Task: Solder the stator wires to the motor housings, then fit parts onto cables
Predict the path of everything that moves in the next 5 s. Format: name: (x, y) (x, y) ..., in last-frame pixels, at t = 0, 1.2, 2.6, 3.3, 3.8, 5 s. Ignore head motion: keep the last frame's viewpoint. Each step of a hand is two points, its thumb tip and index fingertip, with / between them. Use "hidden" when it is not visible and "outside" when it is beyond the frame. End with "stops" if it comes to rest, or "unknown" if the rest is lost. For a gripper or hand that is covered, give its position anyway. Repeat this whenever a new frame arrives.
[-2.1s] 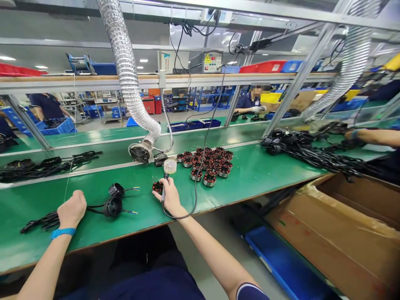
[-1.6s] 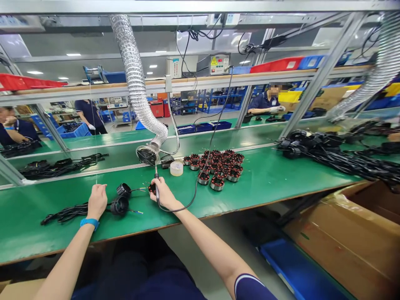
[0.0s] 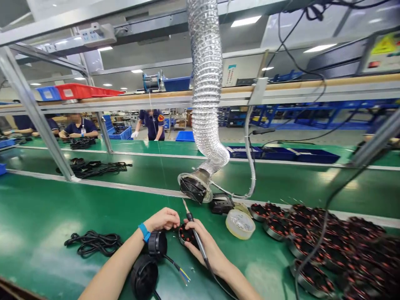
soldering iron: (196, 236) (200, 232) (206, 233) (193, 221) (193, 222) (189, 221)
copper-wound stator: (187, 234) (187, 228) (195, 232) (182, 229) stops
black motor housing with cable: (157, 244) (157, 244) hidden (160, 231) hidden (161, 237)
left hand: (183, 222)/(178, 225) (184, 233)/(178, 235) (181, 271)/(181, 269) (175, 215)/(171, 222) (177, 219)/(178, 220) (180, 221)/(177, 225)
right hand: (189, 242)/(186, 231) (190, 239)/(191, 226) (196, 239)/(195, 228) (183, 222)/(183, 211) (181, 216)/(185, 211) (182, 217)/(178, 211)

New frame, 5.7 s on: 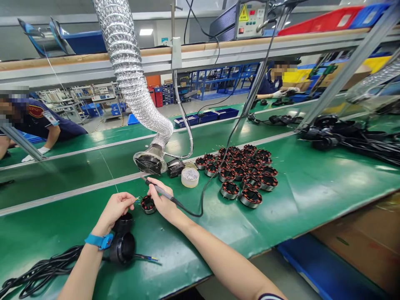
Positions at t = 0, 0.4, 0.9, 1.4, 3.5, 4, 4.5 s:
soldering iron: (160, 190) (161, 193) (159, 190) (159, 190) (147, 199) (162, 195) (159, 198)
right hand: (150, 187)/(146, 180) (152, 191)/(146, 194) (152, 188)/(147, 192) (153, 187)/(148, 190) (140, 201)/(134, 189) (152, 191)/(147, 196) (149, 194)/(144, 199)

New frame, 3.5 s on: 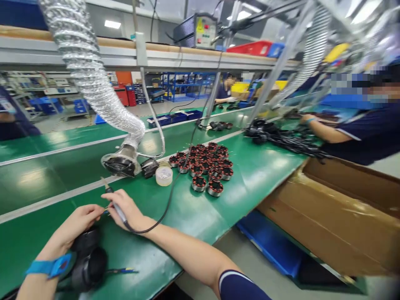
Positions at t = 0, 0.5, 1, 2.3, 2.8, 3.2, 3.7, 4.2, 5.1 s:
soldering iron: (117, 207) (133, 200) (130, 203) (117, 209) (111, 212) (113, 214) (120, 209) (122, 213) (133, 212)
black motor housing with cable: (88, 239) (84, 242) (83, 243) (83, 244) (80, 246) (82, 244) (81, 244) (82, 244) (84, 245)
right hand: (109, 211)/(101, 198) (122, 197)/(116, 204) (118, 201)/(113, 208) (109, 209)/(100, 199) (108, 213)/(94, 204) (108, 216)/(97, 206) (113, 211)/(106, 200) (111, 223)/(109, 201) (124, 205)/(114, 215)

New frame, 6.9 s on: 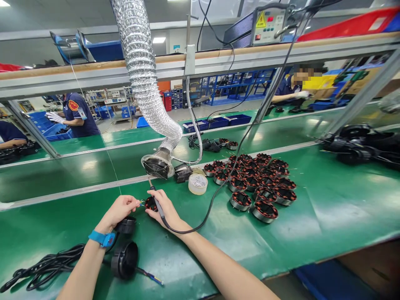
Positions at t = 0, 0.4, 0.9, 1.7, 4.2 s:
soldering iron: (157, 204) (158, 204) (157, 201) (157, 204) (233, 207)
copper-wound stator: (151, 205) (151, 204) (151, 203) (150, 204) (138, 196)
copper-wound stator: (241, 201) (241, 201) (241, 201) (241, 201) (227, 211)
left hand: (144, 200)/(138, 209) (136, 210)/(133, 210) (146, 203)/(143, 211) (142, 198)/(137, 203) (133, 199)/(131, 203)
right hand: (148, 212)/(147, 193) (147, 211)/(148, 193) (147, 212)/(147, 193) (146, 212)/(147, 193) (219, 210)/(222, 199)

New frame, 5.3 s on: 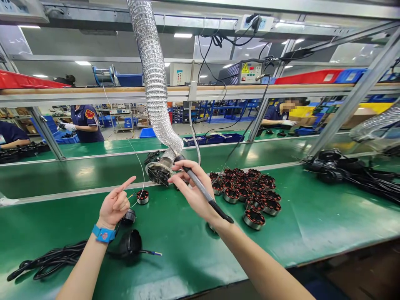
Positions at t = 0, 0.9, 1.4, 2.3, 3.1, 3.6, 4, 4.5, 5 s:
soldering iron: (199, 185) (219, 227) (165, 210) (163, 212) (164, 211) (163, 211) (164, 211) (164, 209) (169, 206)
copper-wound stator: (213, 227) hidden hidden (155, 211) (156, 210) (156, 211) (156, 211) (156, 210) (162, 207)
black motor housing with cable: (128, 217) (128, 212) (128, 210) (119, 208) stops
right hand: (175, 176)/(177, 166) (220, 229)/(209, 218) (164, 220)/(159, 206) (153, 223)/(153, 205) (153, 221)/(154, 204) (153, 222)/(154, 205) (153, 221)/(154, 204) (153, 220)/(155, 203) (159, 215)/(160, 199)

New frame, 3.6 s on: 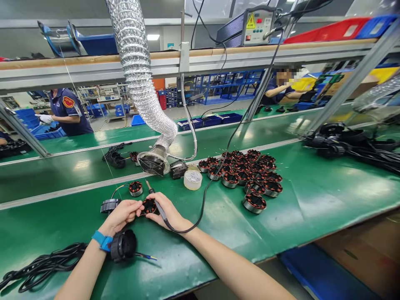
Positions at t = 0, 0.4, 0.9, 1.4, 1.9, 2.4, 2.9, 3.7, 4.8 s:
soldering iron: (157, 205) (158, 205) (159, 203) (164, 199) (157, 202) (151, 198) (152, 204) (147, 208) (154, 202)
copper-wound stator: (149, 207) (149, 207) (149, 205) (156, 202) (148, 206) (145, 213) stops
black motor housing with cable: (124, 245) (124, 245) (124, 245) (122, 243) (120, 224) (120, 226) (119, 230) hidden (117, 233)
left hand: (144, 201)/(144, 209) (145, 211)/(142, 220) (143, 203)/(142, 214) (154, 284)/(150, 286) (137, 201)/(136, 204) (138, 202)/(137, 213) (136, 213)/(134, 218) (142, 215)/(146, 215) (142, 207)/(141, 212)
right hand: (147, 217)/(147, 200) (147, 216)/(147, 199) (147, 215)/(148, 197) (153, 209)/(153, 193) (144, 214)/(143, 193) (138, 201)/(137, 190) (135, 213)/(137, 198) (135, 211)/(132, 201) (145, 203)/(142, 194)

